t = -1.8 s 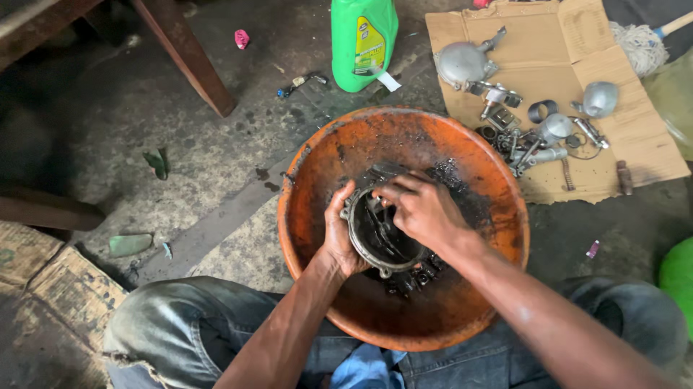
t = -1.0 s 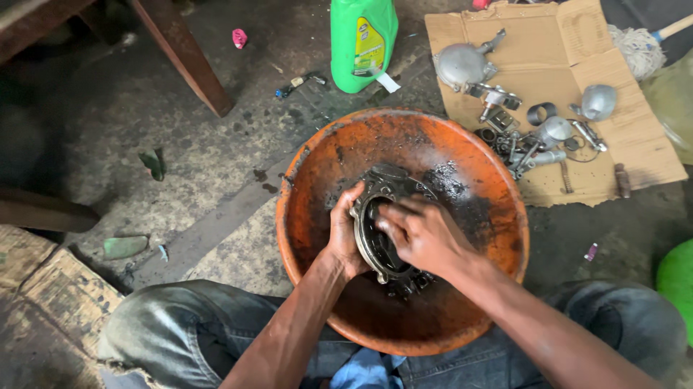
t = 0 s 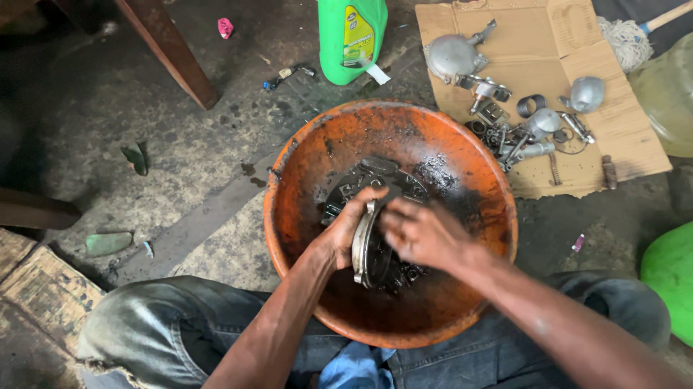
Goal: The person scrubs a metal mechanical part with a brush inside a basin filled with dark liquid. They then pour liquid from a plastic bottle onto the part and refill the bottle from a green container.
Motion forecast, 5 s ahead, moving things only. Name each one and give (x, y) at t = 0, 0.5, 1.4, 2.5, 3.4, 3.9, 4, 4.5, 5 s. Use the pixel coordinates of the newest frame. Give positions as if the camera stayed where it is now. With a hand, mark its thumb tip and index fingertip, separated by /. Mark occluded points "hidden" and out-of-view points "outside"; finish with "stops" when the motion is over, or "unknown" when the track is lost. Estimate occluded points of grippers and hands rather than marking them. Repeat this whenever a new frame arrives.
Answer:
round metal engine cover: (372, 244) (369, 236) (348, 211) (355, 215) (334, 196) (338, 195) (340, 198) (356, 216) (361, 223)
small grimy scrubbing brush: (384, 209) (384, 207) hidden (364, 238) (380, 210) (362, 227) (363, 226) (359, 252) (352, 223)
left hand: (383, 191)/(396, 210) (365, 171)/(395, 202) (307, 156)/(364, 176) (327, 176)/(363, 166) (278, 174)/(324, 160) (288, 175)/(341, 165) (289, 170)/(334, 164) (329, 179)/(365, 188) (345, 177)/(374, 193)
right hand: (392, 233)/(387, 224) (394, 218)/(391, 200) (418, 228)/(419, 225) (379, 244)/(369, 245) (387, 227)/(383, 221) (372, 238)/(375, 230) (375, 235)/(380, 226) (365, 253)/(367, 243) (366, 235)/(366, 230)

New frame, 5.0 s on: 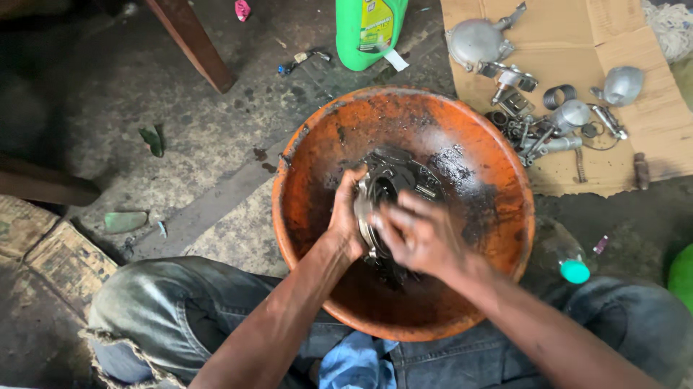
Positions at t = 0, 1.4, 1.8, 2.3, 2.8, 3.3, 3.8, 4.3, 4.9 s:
round metal engine cover: (376, 214) (382, 237) (383, 238) (387, 224) (385, 214) (389, 242) (395, 233) (389, 242) (391, 232)
small grimy scrubbing brush: (366, 213) (383, 210) (386, 216) (435, 190) (441, 199) (361, 220) (395, 192) (415, 185) (435, 177)
left hand: (361, 166)/(390, 183) (378, 183)/(403, 203) (378, 187)/(402, 201) (369, 189)/(397, 178) (340, 168)/(384, 176) (361, 176)/(404, 186) (375, 184)/(407, 201) (372, 185)/(401, 193) (370, 195)/(388, 175)
right hand: (380, 226)/(380, 221) (416, 210)/(387, 206) (418, 214)/(391, 204) (443, 198)/(428, 180) (449, 209)/(433, 191) (392, 222)/(361, 209) (429, 201)/(400, 184) (409, 229)/(378, 219) (456, 190)/(437, 169)

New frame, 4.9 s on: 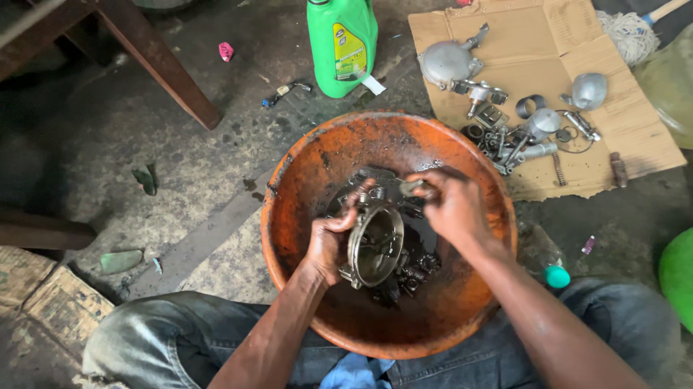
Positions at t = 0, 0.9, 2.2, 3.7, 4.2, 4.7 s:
small grimy scrubbing brush: (415, 189) (378, 208) (413, 214) (414, 208) (384, 207) (377, 212)
left hand: (352, 211)/(368, 191) (363, 200)/(367, 198) (360, 203)/(368, 201) (360, 228)/(359, 209) (362, 220)/(352, 214) (369, 223)/(356, 218)
right hand: (435, 199)/(416, 181) (399, 219)/(369, 209) (416, 216)/(408, 205) (415, 208)/(419, 191) (407, 222)/(390, 204) (400, 219)/(383, 202)

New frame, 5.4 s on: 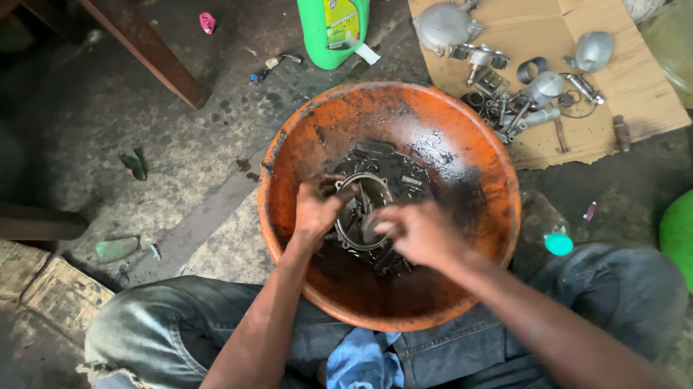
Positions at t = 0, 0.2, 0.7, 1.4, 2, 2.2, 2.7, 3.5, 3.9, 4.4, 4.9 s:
round metal engine cover: (363, 212) (366, 216) (366, 212) (363, 201) (367, 184) (361, 212) (356, 212) (354, 202) (356, 200) (363, 204) (353, 200)
small grimy scrubbing brush: (375, 226) (366, 232) (374, 230) (426, 176) (409, 176) (387, 204) (376, 199) (388, 178) (383, 185) stops
left hand: (355, 185)/(347, 177) (355, 193)/(346, 181) (352, 188)/(342, 179) (344, 178)/(340, 169) (343, 207)/(358, 182) (318, 170)/(369, 178) (319, 176)/(363, 175) (312, 181)/(357, 169) (318, 183)/(357, 169) (333, 190)/(356, 159) (309, 164)/(362, 168)
right hand: (399, 237)/(380, 222) (384, 237)/(366, 227) (375, 239)/(377, 231) (424, 189)/(430, 178) (414, 185)/(413, 169) (393, 207)/(382, 193) (389, 210)/(381, 191) (387, 188)/(386, 176) (378, 194)/(385, 179) (384, 197)/(391, 186) (393, 189)/(389, 177)

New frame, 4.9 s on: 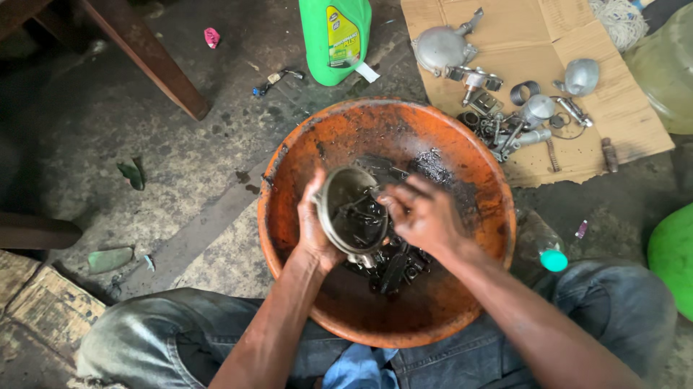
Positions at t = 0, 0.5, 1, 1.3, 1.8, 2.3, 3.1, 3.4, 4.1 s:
small grimy scrubbing brush: (382, 197) (376, 212) (375, 209) (378, 205) (372, 229) (371, 223) (362, 222) (362, 228) (375, 226)
left hand: (313, 176)/(364, 181) (330, 168)/(376, 190) (324, 177)/(375, 186) (327, 175)/(376, 187) (318, 193)/(338, 188) (326, 202)/(356, 167) (308, 180)/(351, 181) (311, 185)/(350, 182) (322, 181)/(357, 185)
right hand: (393, 202)/(390, 190) (392, 228)/(372, 218) (379, 209)/(377, 201) (389, 213)/(382, 204) (370, 226)/(367, 218) (384, 226)/(367, 219) (375, 224)/(364, 217) (365, 238)/(363, 231) (395, 226)/(371, 217)

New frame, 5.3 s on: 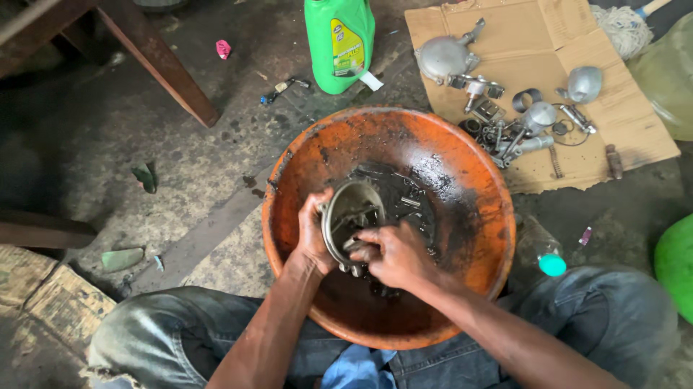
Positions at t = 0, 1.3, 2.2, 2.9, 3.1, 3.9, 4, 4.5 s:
round metal engine cover: (353, 223) (336, 199) (335, 195) (341, 193) (357, 202) (358, 203) (362, 208) (375, 214)
small grimy scrubbing brush: (362, 250) (411, 218) (363, 235) (415, 225) (422, 209) (411, 203) (398, 208) hidden
left hand: (325, 188)/(360, 191) (270, 176)/(343, 165) (280, 177)/(332, 164) (296, 170)/(369, 186) (317, 169)/(382, 199) (341, 173)/(380, 200) (344, 176)/(382, 203) (337, 183)/(382, 191)
right hand: (367, 248)/(356, 233) (419, 225)/(409, 201) (399, 232)/(373, 221) (416, 234)/(418, 221) (420, 212)/(426, 195) (402, 217)/(397, 203) (382, 237)/(386, 209) (395, 202)/(388, 198)

